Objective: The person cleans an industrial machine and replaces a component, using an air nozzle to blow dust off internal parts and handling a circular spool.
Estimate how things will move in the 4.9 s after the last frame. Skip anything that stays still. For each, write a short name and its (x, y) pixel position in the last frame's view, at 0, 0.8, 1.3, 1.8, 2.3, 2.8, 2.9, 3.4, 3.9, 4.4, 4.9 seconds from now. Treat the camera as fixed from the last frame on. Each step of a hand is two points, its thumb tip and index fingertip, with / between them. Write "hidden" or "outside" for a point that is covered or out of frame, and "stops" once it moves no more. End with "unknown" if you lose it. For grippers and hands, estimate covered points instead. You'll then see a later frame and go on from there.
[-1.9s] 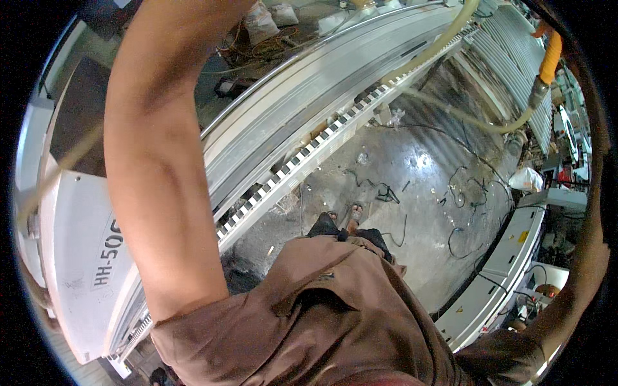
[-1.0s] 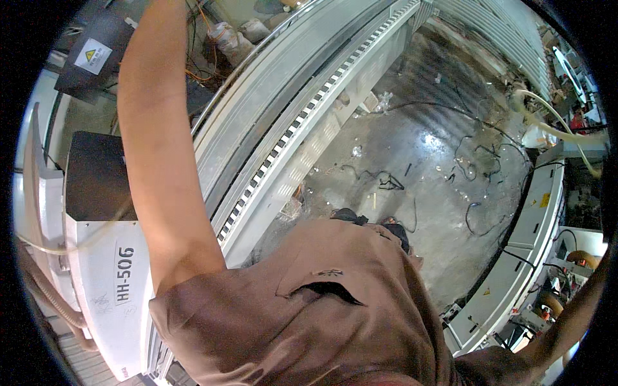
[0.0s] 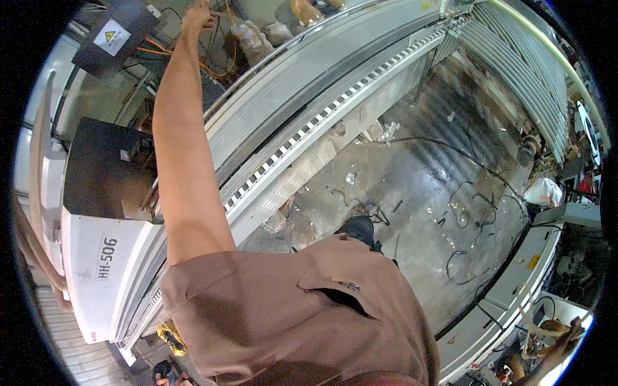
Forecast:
orange air blow gun: hidden (561, 289) hidden (396, 370) (468, 286) (532, 256) (534, 254) (574, 226) (581, 243) (577, 233) (578, 228)
translucent yellowish air hose: (531, 314) (461, 141) (550, 222) (428, 76) (449, 313) (512, 300) (521, 293) (545, 209) (547, 220) (558, 230) (572, 216)
left hand: outside/(201, 9) (200, 38)/(202, 43) (227, 50)/(228, 54) outside (536, 200)/(535, 199) (537, 254)/(546, 260) (532, 252)/(532, 258) (573, 228)/(567, 222) (579, 244)/(577, 237) (576, 236)/(570, 233) (578, 230)/(573, 228)

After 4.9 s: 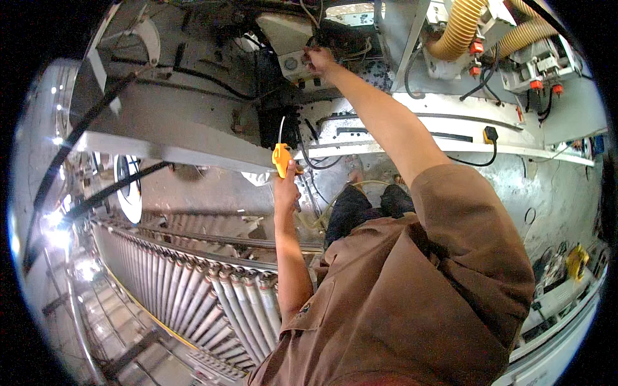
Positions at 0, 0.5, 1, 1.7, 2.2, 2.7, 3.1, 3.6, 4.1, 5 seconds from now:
orange air blow gun: (281, 158) (257, 64) (372, 87) (440, 202) (437, 219) (439, 222) (437, 225) (436, 219) (473, 193) outside
translucent yellowish air hose: (314, 220) (289, 158) (534, 265) hidden hidden (471, 259) (468, 253) (466, 253) (474, 259) (359, 140)
left hand: (289, 159)/(298, 167) (265, 65)/(271, 86) (387, 91)/(384, 100) outside outside outside outside (365, 24)/(361, 23) (432, 187)/(431, 161) outside/(322, 5)
right hand: (301, 49)/(310, 46) (447, 177)/(452, 180) (384, 127)/(377, 125) (429, 221)/(422, 225) (428, 236)/(420, 238) (429, 240)/(420, 240) (427, 243)/(419, 243) (428, 236)/(421, 239) (462, 219)/(454, 215) (406, 250)/(410, 248)

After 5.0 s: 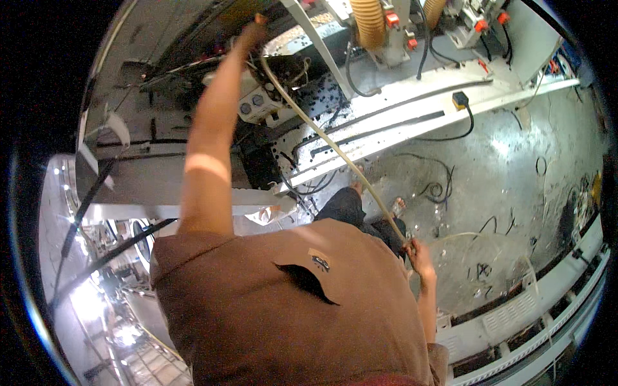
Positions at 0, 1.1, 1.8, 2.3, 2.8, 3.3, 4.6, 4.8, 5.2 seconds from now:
orange air blow gun: (260, 20) (275, 17) (260, 88) (292, 81) (215, 101) (215, 86) (230, 45) (221, 83) (196, 108)
translucent yellowish air hose: (338, 150) (314, 213) (339, 219) (349, 204) (278, 204) (302, 186) (325, 174) (329, 197) (329, 158)
left hand: (291, 28)/(286, 35) (278, 38)/(272, 40) (274, 97)/(271, 99) (289, 87)/(284, 89) (220, 98)/(227, 103) (212, 91)/(218, 98) (244, 59)/(235, 59) (241, 88)/(238, 87) (219, 106)/(219, 107)
right hand: (410, 251)/(414, 249) (435, 260)/(443, 263) (444, 223)/(446, 221) (441, 235)/(444, 234) (425, 217)/(427, 216) (429, 213)/(430, 211) (430, 189)/(431, 186) (432, 196)/(433, 193) (451, 189)/(453, 185)

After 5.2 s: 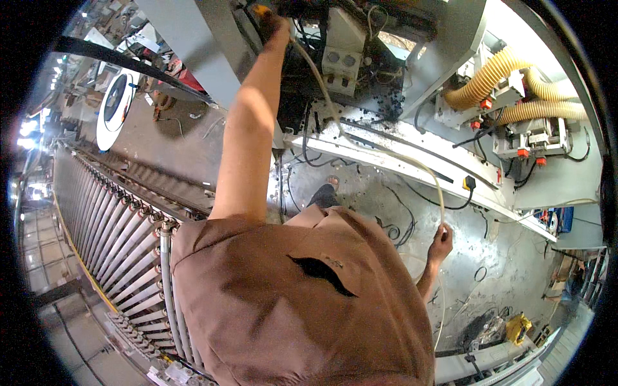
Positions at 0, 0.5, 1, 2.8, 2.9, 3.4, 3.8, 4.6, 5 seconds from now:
orange air blow gun: (262, 12) (275, 7) (269, 28) outside outside outside outside (301, 91) (288, 76)
translucent yellowish air hose: (362, 141) (374, 132) (341, 177) (348, 159) (342, 158) (340, 149) (348, 151) (330, 205) (334, 214)
left hand: (284, 26)/(281, 27) (284, 28)/(282, 29) (286, 30)/(286, 31) outside outside outside outside (297, 92)/(286, 87) (290, 80)/(279, 78)
right hand: (441, 226)/(442, 224) (438, 233)/(439, 232) (433, 234)/(433, 233) (407, 224)/(408, 222) (405, 223)/(406, 221) (401, 227)/(402, 224) (402, 227)/(400, 226) (400, 252)/(399, 250) (395, 252)/(396, 249)

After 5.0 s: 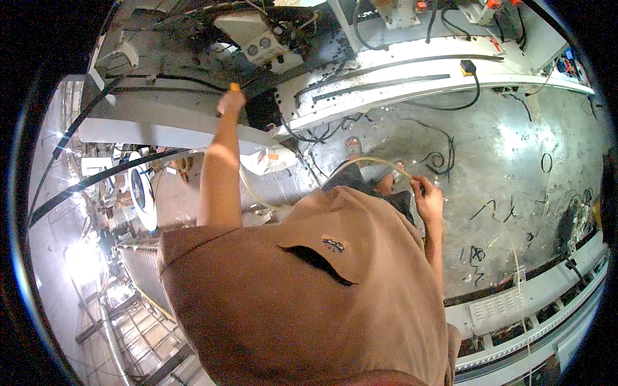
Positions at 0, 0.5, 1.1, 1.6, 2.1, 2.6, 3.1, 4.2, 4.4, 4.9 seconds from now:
orange air blow gun: (235, 88) (297, 111) (299, 188) (250, 168) (168, 182) (145, 134) (148, 92) (164, 59) (157, 72) (137, 72)
translucent yellowish air hose: (333, 174) (362, 158) (328, 197) (313, 196) (258, 182) (245, 178) (204, 169) (173, 149) (170, 158) (160, 170)
left hand: (237, 90)/(231, 95) (301, 115)/(293, 122) (298, 194)/(290, 198) (251, 176)/(251, 177) (170, 184)/(175, 189) (148, 139)/(149, 141) (148, 98)/(149, 98) (164, 67)/(165, 64) (155, 73)/(156, 71) (136, 78)/(138, 77)
right hand: (412, 182)/(414, 179) (434, 177)/(439, 173) (390, 185)/(393, 180) (385, 180)/(389, 179) (340, 136)/(345, 130) (312, 131)/(319, 126) (249, 169)/(254, 164) (191, 182)/(198, 178) (190, 180)/(195, 176) (186, 180)/(191, 176)

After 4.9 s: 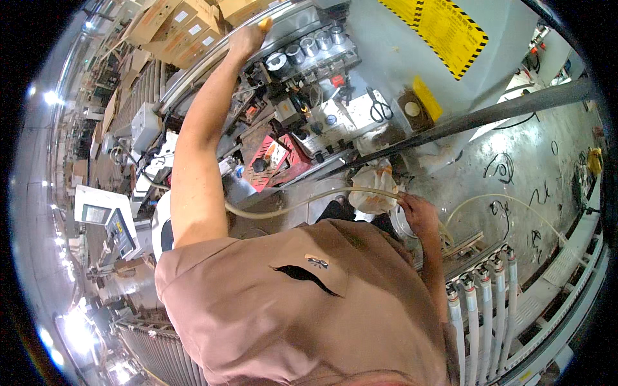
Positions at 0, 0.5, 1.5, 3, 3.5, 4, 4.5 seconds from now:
orange air blow gun: (265, 24) (222, 45) (209, 106) (243, 61) (252, 54) (256, 51) (247, 53)
translucent yellowish air hose: (314, 198) (305, 201) (296, 210) (281, 182) (263, 168) (270, 160) (267, 167)
left hand: (261, 31)/(253, 37) (224, 50)/(218, 51) (210, 112)/(202, 116) (241, 68)/(234, 71) (252, 57)/(243, 61) (243, 56)/(247, 57) (235, 61)/(237, 61)
right hand: (401, 202)/(401, 196) (399, 203)/(401, 199) (385, 200)/(386, 193) (387, 194)/(391, 191) (365, 183)/(370, 183) (370, 182)/(374, 180) (375, 184)/(379, 181)

